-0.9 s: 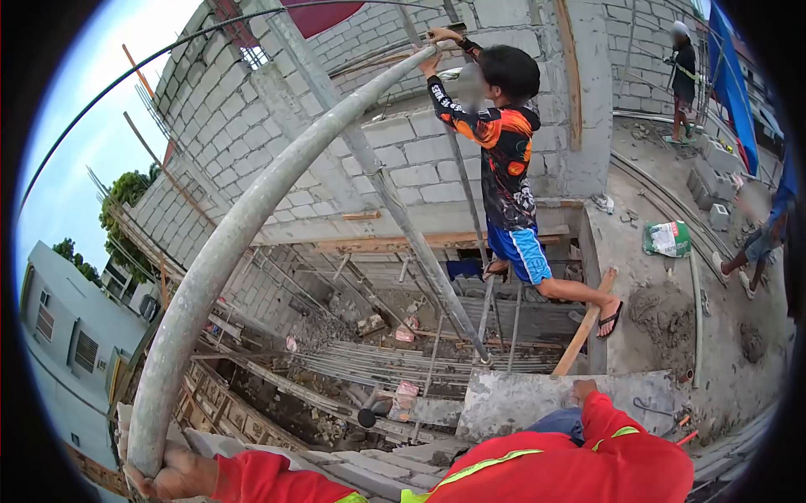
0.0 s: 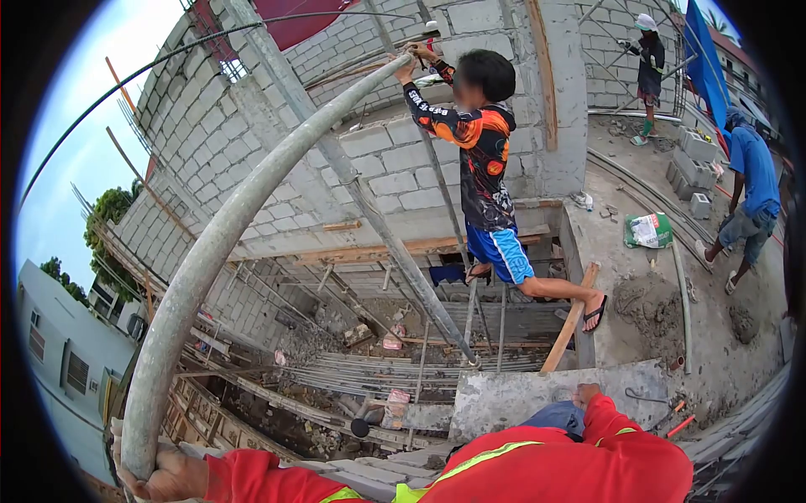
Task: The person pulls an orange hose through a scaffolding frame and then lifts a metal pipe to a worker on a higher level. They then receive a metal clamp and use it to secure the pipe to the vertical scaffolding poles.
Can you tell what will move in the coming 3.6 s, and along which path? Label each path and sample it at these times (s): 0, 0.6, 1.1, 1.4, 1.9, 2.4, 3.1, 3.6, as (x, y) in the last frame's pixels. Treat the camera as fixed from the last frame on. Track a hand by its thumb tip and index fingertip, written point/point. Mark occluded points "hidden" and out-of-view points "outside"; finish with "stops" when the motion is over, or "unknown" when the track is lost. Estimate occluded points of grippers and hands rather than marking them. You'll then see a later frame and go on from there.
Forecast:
right hand: (580, 386)/(575, 385) (580, 388)/(575, 389) (580, 390)/(575, 391) (579, 388)/(574, 391) (579, 388)/(575, 391) (565, 373)/(561, 374) (565, 372)/(562, 373) (572, 384)/(568, 384)

